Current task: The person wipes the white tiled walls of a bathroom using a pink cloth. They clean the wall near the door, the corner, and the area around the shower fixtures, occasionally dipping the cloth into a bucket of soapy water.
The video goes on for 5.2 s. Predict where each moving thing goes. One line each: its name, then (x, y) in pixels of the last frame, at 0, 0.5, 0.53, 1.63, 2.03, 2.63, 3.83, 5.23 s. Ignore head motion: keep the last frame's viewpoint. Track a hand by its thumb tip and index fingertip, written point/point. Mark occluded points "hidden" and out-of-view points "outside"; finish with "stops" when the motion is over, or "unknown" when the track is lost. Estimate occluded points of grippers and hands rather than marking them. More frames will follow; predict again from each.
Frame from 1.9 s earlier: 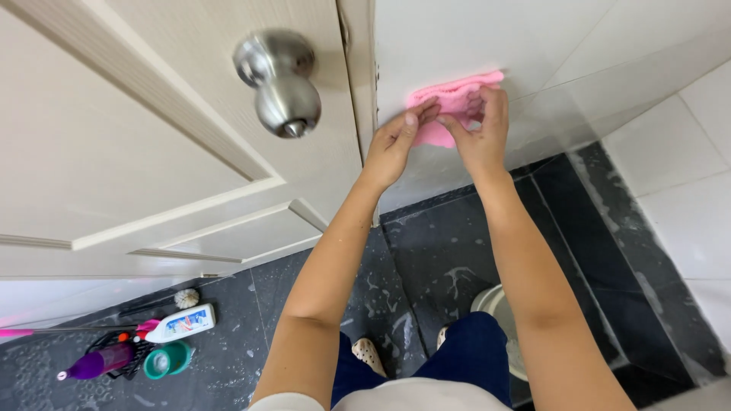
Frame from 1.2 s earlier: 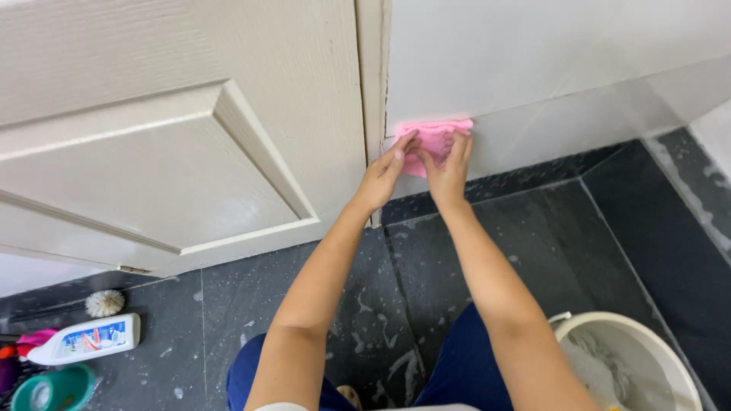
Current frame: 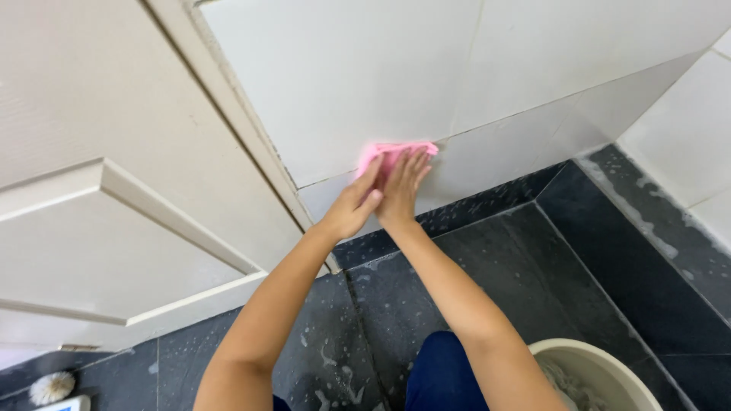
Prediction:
pink cloth: (394, 163) outside outside outside (449, 65) (418, 138) (320, 219) (481, 140)
left hand: (381, 188)/(378, 153) outside outside outside outside (426, 155)/(426, 131) (308, 255)/(314, 220) (480, 173)/(483, 144)
right hand: (367, 172)/(411, 144) outside outside outside unknown

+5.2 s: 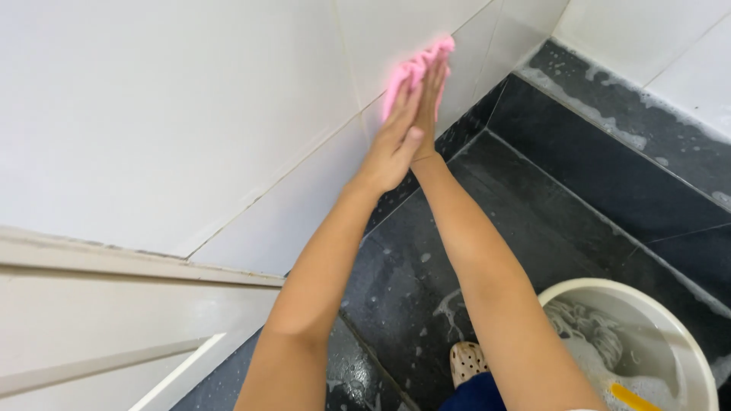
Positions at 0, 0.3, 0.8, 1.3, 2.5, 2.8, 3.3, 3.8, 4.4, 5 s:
pink cloth: (416, 78) (413, 154) (464, 79) (485, 131) (509, 119) outside (542, 92) (520, 131) (452, 157) (678, 138)
left hand: (423, 127)/(419, 83) (430, 167)/(429, 148) (455, 121)/(463, 82) (501, 145)/(494, 128) (525, 121)/(531, 111) (581, 49)/outside (535, 107)/(543, 97) (515, 134)/(517, 132) (446, 203)/(454, 180) (603, 157)/(607, 135)
right hand: (394, 92)/(429, 55) (412, 170)/(405, 153) (427, 109)/(471, 71) (489, 104)/(515, 81) (513, 117)/(499, 115) (555, 1)/outside (528, 109)/(537, 88) (504, 143)/(507, 133) (448, 169)/(453, 154) (693, 130)/(716, 82)

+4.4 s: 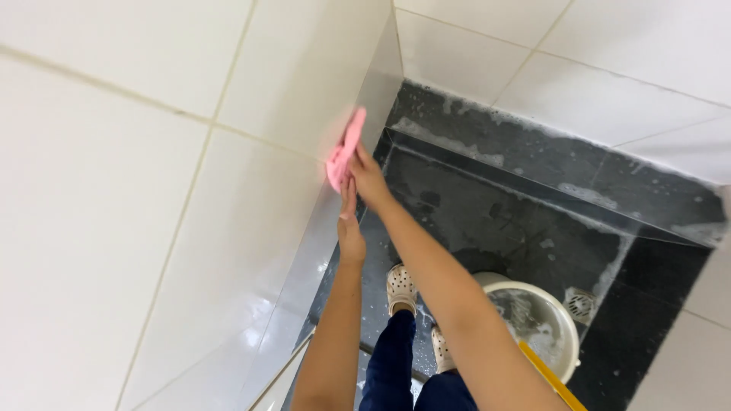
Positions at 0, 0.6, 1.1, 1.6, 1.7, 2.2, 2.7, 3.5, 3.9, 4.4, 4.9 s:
pink cloth: (345, 152) (488, 178) hidden hidden hidden hidden hidden hidden hidden hidden hidden
left hand: (345, 215)/(352, 179) (394, 264)/(415, 198) unknown
right hand: (349, 159)/(351, 140) (509, 151)/(524, 82) unknown

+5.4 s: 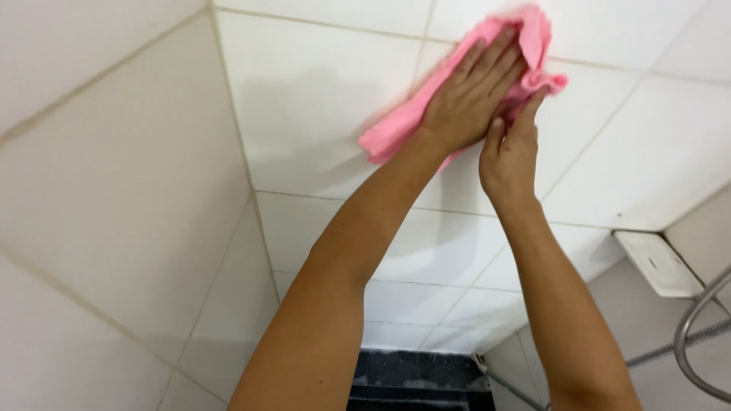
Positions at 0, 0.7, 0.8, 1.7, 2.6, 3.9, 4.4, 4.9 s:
pink cloth: (471, 89) (456, 173) (470, 157) (666, 108) (641, 149) (482, 231) (415, 162) (408, 171)
left hand: (502, 96)/(513, 49) (459, 186)/(484, 170) (467, 167)/(489, 147) (656, 124)/(689, 86) (591, 189)/(621, 157) (452, 245)/(479, 231) (410, 147)/(408, 138) (413, 206)/(410, 157)
right hand: (497, 125)/(538, 82) (502, 145)/(520, 146) (507, 131)/(520, 136) (685, 84)/outside (634, 130)/(646, 118) (483, 227)/(506, 214) unknown

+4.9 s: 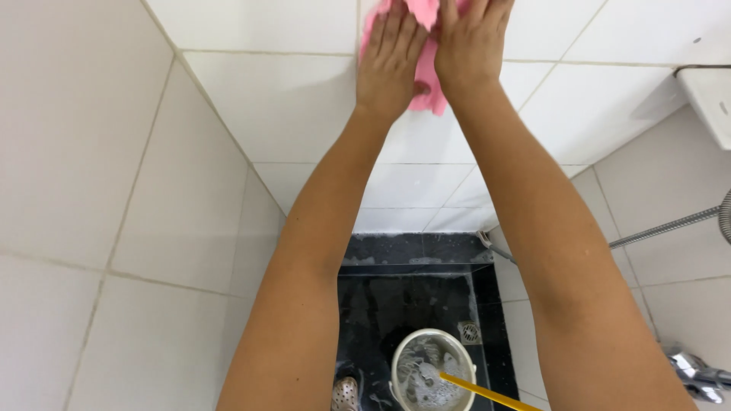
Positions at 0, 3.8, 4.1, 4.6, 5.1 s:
pink cloth: (418, 43) (414, 128) (395, 160) (435, 85) (505, 132)
left hand: (427, 91)/(420, 22) (401, 128)/(412, 102) (373, 166)/(396, 146) (423, 89)/(405, 66) (487, 143)/(522, 97)

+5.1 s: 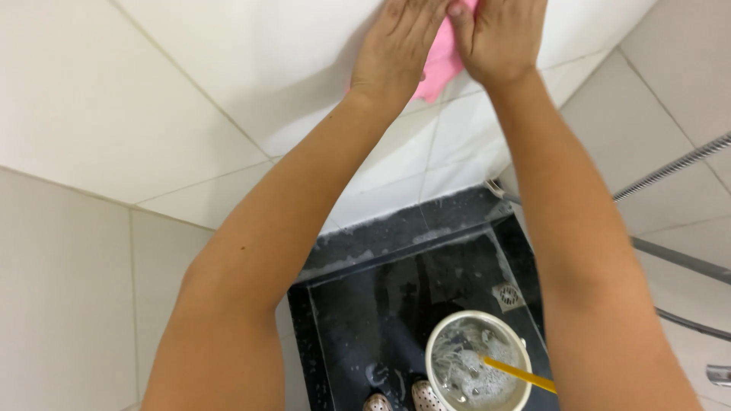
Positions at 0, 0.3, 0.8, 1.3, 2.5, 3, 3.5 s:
pink cloth: (440, 46) (446, 117) (452, 79) (633, 33) (592, 28) (511, 33) (508, 113)
left hand: (425, 67)/outside (405, 139)/(444, 105) (403, 106)/(441, 61) (584, 55)/outside (541, 56)/outside (480, 36)/outside (477, 124)/(512, 91)

